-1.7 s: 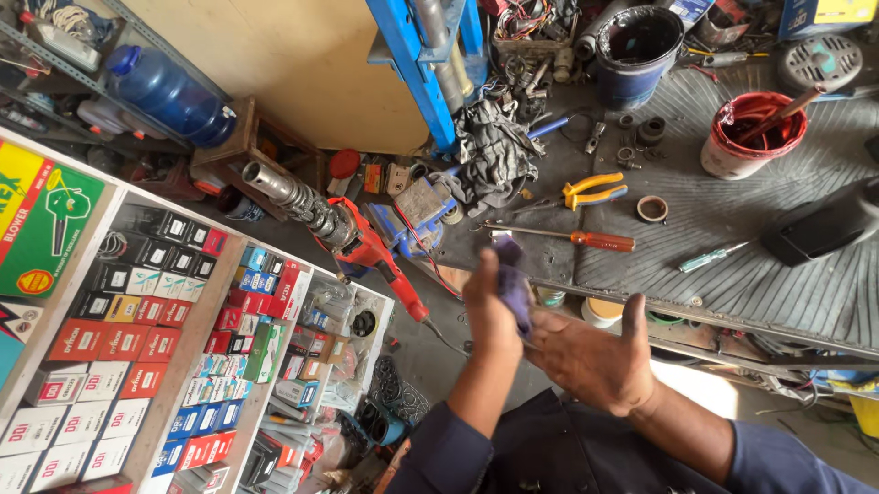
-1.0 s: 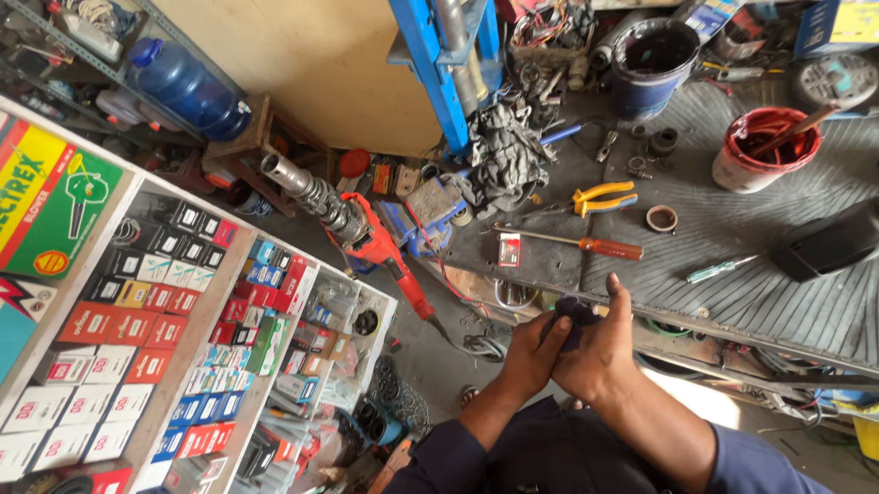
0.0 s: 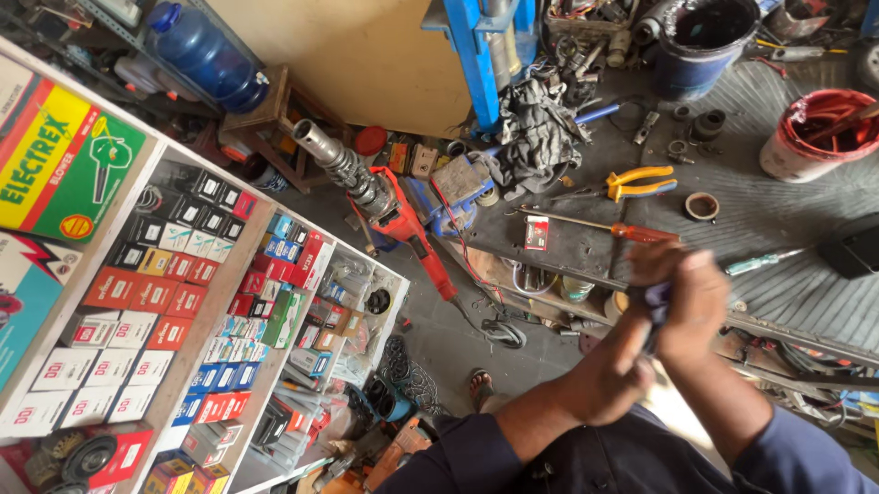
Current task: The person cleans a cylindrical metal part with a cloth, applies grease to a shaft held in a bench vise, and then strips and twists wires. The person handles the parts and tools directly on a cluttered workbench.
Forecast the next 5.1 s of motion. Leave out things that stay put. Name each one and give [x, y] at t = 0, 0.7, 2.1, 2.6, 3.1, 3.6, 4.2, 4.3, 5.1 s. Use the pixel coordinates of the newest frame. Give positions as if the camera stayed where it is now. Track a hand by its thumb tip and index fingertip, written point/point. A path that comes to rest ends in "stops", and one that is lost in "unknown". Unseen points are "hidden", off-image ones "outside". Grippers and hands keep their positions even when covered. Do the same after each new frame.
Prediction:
purple cloth rag: [655, 305] [615, 270] [580, 294] [536, 160] stops
grey power cord: [503, 332] [503, 332] [503, 332] [503, 332] [491, 365] [540, 342] [555, 373] [549, 378] [614, 407]
left hand: [634, 366]/[660, 289] [609, 326]/[613, 307] [476, 341]/[485, 329] [473, 360]/[480, 347] [497, 382]/[510, 340] [540, 330]/[552, 332] [564, 356]/[581, 354] [562, 363]/[584, 359] [622, 358]/[611, 365]
right hand: [700, 266]/[651, 284] [653, 231]/[603, 249] [568, 295]/[585, 277] [514, 309]/[527, 275] [485, 343]/[497, 329] [540, 353]/[538, 339] [529, 383]/[543, 355] [532, 387]/[541, 358] [627, 386]/[614, 388]

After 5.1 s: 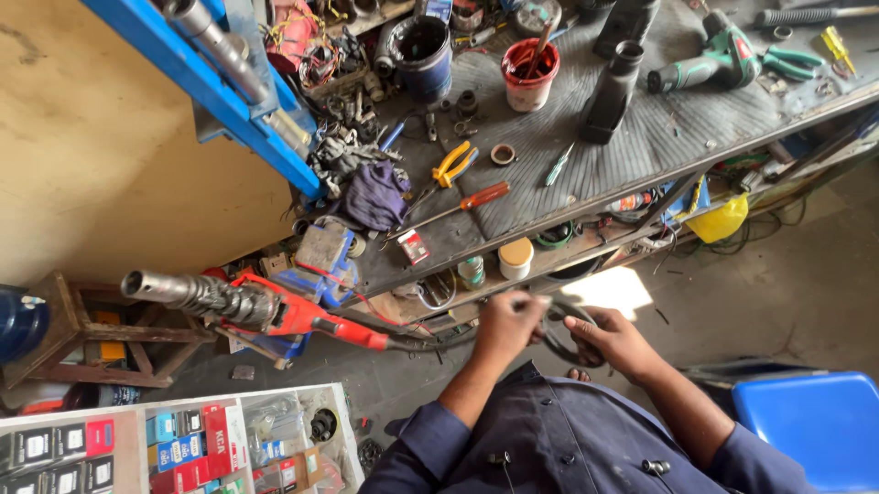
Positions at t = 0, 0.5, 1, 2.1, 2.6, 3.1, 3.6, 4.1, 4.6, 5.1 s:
grey power cord: [566, 332] [562, 310] [568, 313] [572, 301] [575, 309] [599, 322] [580, 332] [589, 324] [588, 330] [577, 317]
left hand: [543, 295]/[541, 307] [488, 290]/[484, 280] [507, 301]/[490, 291] [553, 329]/[541, 314] [528, 312]/[517, 303] [553, 307]/[546, 298] [563, 317]/[548, 302] [579, 337]/[571, 320] [543, 326]/[548, 320] [461, 311]/[463, 313]
right hand: [562, 311]/[556, 321] [563, 282]/[563, 301] [592, 302]/[564, 290] [598, 283]/[591, 269] [600, 285]/[590, 270] [637, 271]/[623, 276] [602, 359]/[577, 289] [583, 354]/[578, 317] [586, 324]/[587, 324] [591, 288]/[568, 296]

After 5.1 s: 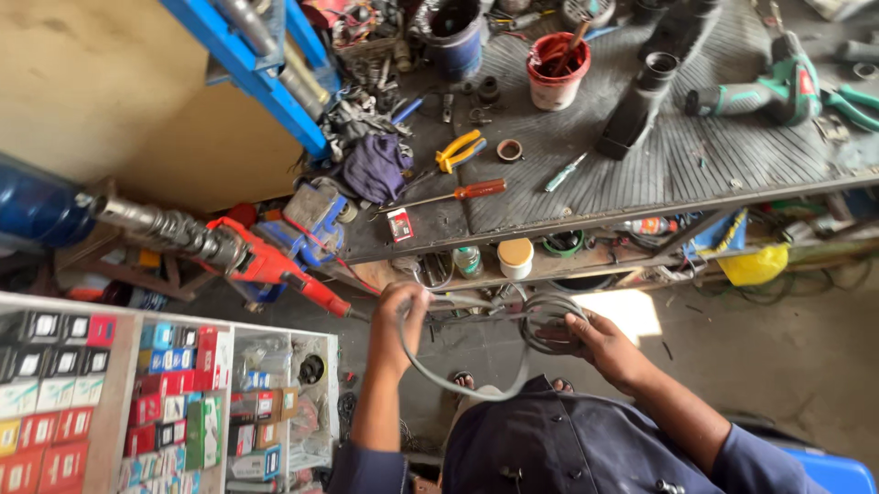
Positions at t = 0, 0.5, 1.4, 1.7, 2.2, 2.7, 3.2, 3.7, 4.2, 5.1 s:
grey power cord: [536, 329] [477, 325] [805, 351] outside outside outside outside outside outside outside
left hand: [428, 296]/[431, 298] [243, 214]/[265, 211] [840, 235]/[826, 255] [834, 329]/[852, 326] [870, 271]/[868, 269] outside outside outside outside outside
right hand: [565, 304]/[543, 306] [592, 293]/[590, 306] [833, 356]/[808, 381] outside outside outside outside outside outside outside

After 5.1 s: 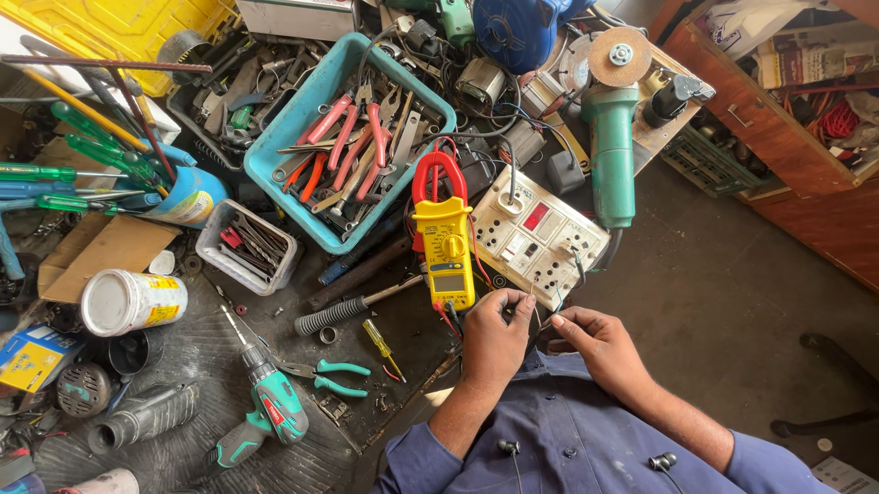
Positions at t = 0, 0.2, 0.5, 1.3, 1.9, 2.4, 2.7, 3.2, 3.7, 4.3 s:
grey power cord: [540, 329] [540, 328] [545, 326] [553, 351] [570, 369] [605, 390] [595, 404] outside outside outside
left hand: [532, 296]/[524, 302] [532, 295]/[527, 303] [533, 301]/[530, 308] [508, 327]/[515, 323] [528, 348]/[542, 347] [594, 406]/[591, 415] [588, 447]/[592, 450] outside outside outside
right hand: [556, 316]/[543, 324] [553, 313]/[541, 324] [568, 312]/[561, 313] [609, 318]/[593, 331] [631, 317]/[614, 315] [649, 358]/[652, 379] [652, 374]/[664, 391] [581, 365]/[588, 384] outside outside

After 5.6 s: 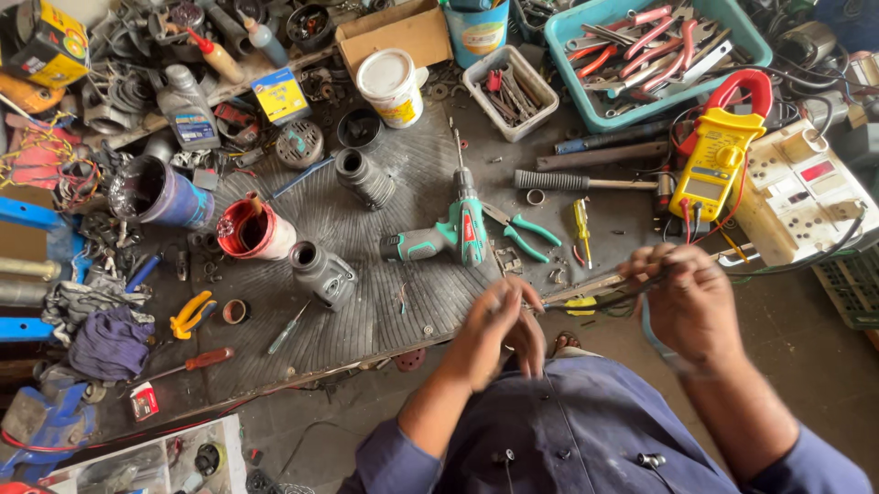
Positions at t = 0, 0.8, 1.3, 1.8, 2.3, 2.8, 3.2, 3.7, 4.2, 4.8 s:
grey power cord: [597, 305] [616, 289] [628, 281] [586, 299] [552, 315] [545, 317] [543, 323] [552, 335] [589, 297] [585, 299]
teal-handled long-nose pliers: [522, 232] [522, 232] [535, 254] [488, 335] [476, 307] [482, 294] [506, 305] [512, 300] [527, 268] [533, 276]
left hand: [522, 295]/[534, 310] [573, 261]/[550, 250] [543, 233]/[498, 202] [504, 339]/[526, 304] [497, 308]/[516, 315] [508, 301]/[504, 269] [534, 302]/[520, 261] [538, 296]/[524, 301] [565, 279]/[563, 283] [549, 274]/[549, 276]
right hand: [676, 277]/[661, 273] [620, 266]/[608, 261] [637, 278]/[621, 279] [601, 297]/[590, 302] [569, 320]/[559, 322] [559, 325]/[548, 328] [554, 330]/[552, 347] [567, 346]/[569, 357] [616, 294]/[594, 300] [596, 299]/[588, 301]

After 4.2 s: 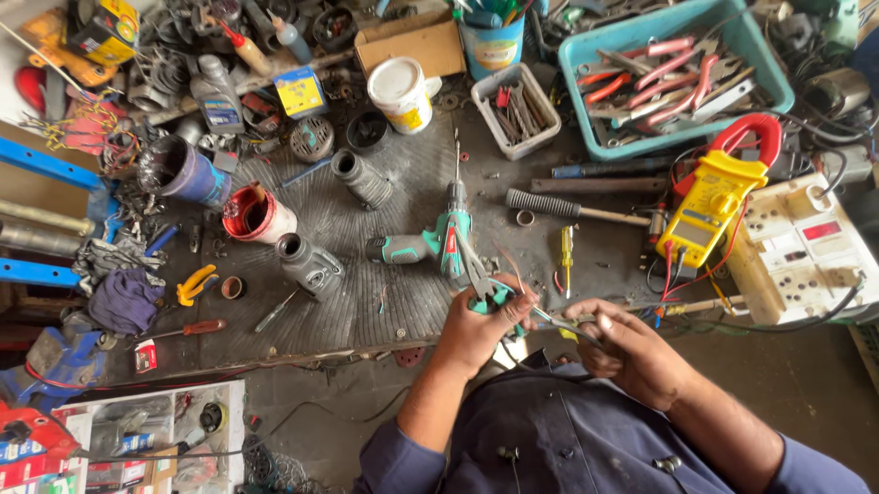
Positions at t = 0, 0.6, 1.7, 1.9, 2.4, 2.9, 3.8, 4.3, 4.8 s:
grey power cord: [560, 324] [561, 325] [557, 339] [550, 335] [583, 341] [570, 335] [588, 328] [585, 326] [583, 334]
teal-handled long-nose pliers: [485, 288] [496, 296] [537, 328] [479, 313] [505, 305] [545, 314] [567, 317] [541, 301] [567, 302]
left hand: [534, 303]/[535, 306] [526, 295]/[529, 297] [555, 342]/[535, 336] [521, 312]/[505, 319] [516, 309]/[535, 301] [539, 332]/[551, 280] [557, 329]/[561, 316] [554, 299]/[547, 276] [554, 304]/[554, 264]
right hand: [591, 326]/[569, 328] [572, 327]/[566, 327] [563, 340]/[556, 328] [562, 341]/[556, 336] [594, 321]/[584, 325] [579, 328]/[568, 333] [564, 329]/[570, 323] [579, 322]/[593, 325] [583, 311]/[567, 311]

